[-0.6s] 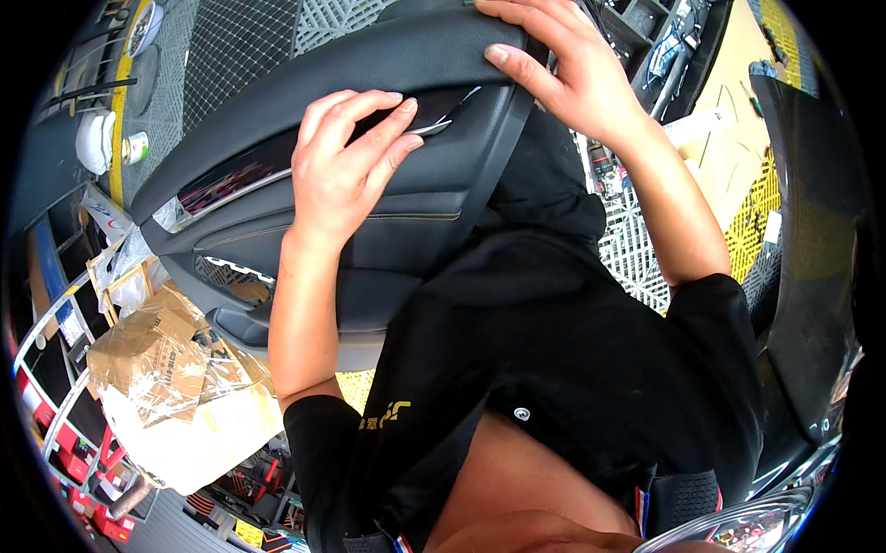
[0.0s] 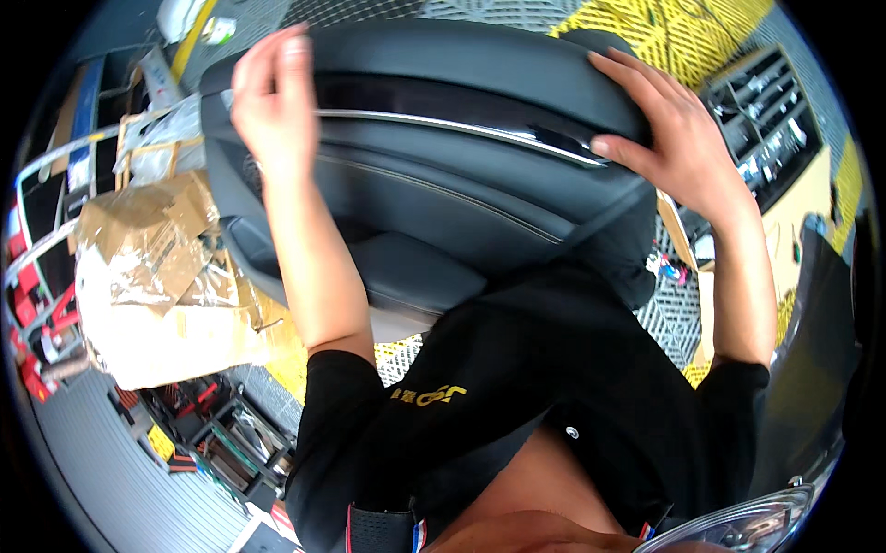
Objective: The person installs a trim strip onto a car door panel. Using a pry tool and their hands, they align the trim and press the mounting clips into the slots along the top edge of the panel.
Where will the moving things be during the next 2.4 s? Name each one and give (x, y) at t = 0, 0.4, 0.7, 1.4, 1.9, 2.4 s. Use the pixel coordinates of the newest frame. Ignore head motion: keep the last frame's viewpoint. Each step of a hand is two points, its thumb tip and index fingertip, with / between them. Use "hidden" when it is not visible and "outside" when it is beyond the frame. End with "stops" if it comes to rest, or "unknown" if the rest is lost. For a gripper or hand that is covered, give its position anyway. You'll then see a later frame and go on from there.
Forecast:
black leather car door panel: (422, 180) (398, 179) (406, 172) (403, 172) (437, 182) (396, 114)
glossy black trim strip with chrome edge: (443, 108) (433, 102) (434, 100) (432, 102) (458, 124) (392, 27)
left hand: (331, 48)/(321, 37) (292, 88)/(288, 87) (305, 81)/(305, 86) (307, 80)/(302, 94) (283, 86)/(289, 81) (97, 134)/(106, 107)
right hand: (605, 135)/(603, 56) (607, 141)/(599, 55) (607, 138)/(590, 49) (603, 136)/(590, 50) (615, 187)/(663, 161) (748, 178)/(777, 105)

